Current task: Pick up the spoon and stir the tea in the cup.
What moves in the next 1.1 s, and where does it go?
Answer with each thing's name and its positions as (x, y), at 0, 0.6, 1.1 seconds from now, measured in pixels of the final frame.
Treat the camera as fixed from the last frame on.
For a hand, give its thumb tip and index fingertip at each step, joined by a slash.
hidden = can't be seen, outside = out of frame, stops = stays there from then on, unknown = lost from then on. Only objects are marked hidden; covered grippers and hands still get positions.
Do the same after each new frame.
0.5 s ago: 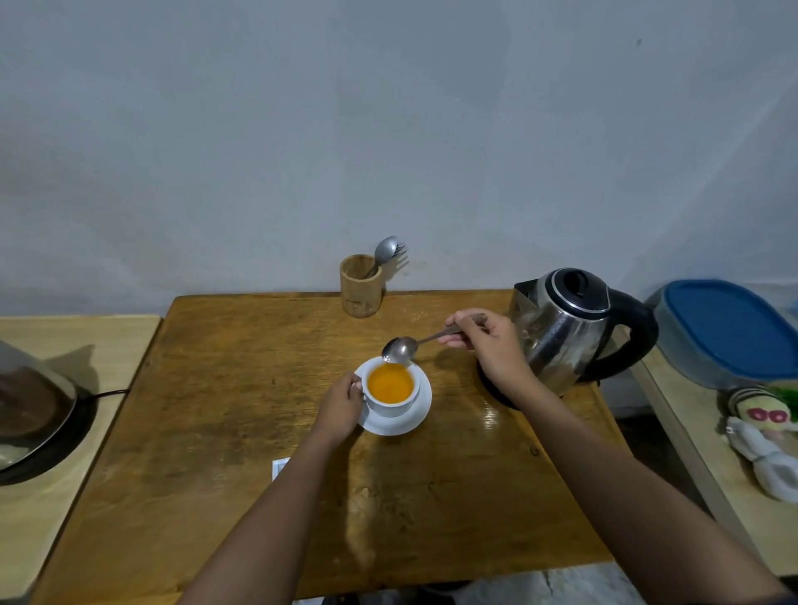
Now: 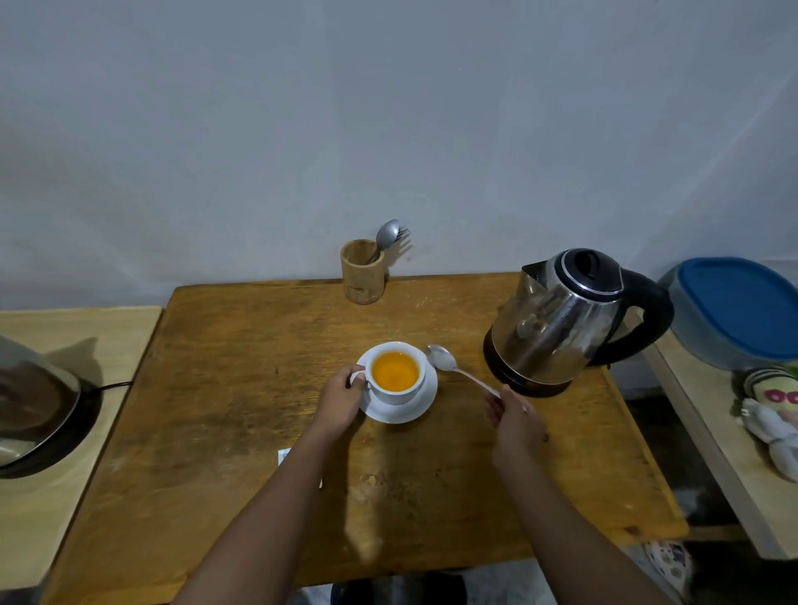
metal spoon: (463, 372) (459, 396) (457, 397)
right hand: (504, 389)/(500, 388) (466, 420)/(466, 421) (460, 426)/(460, 428)

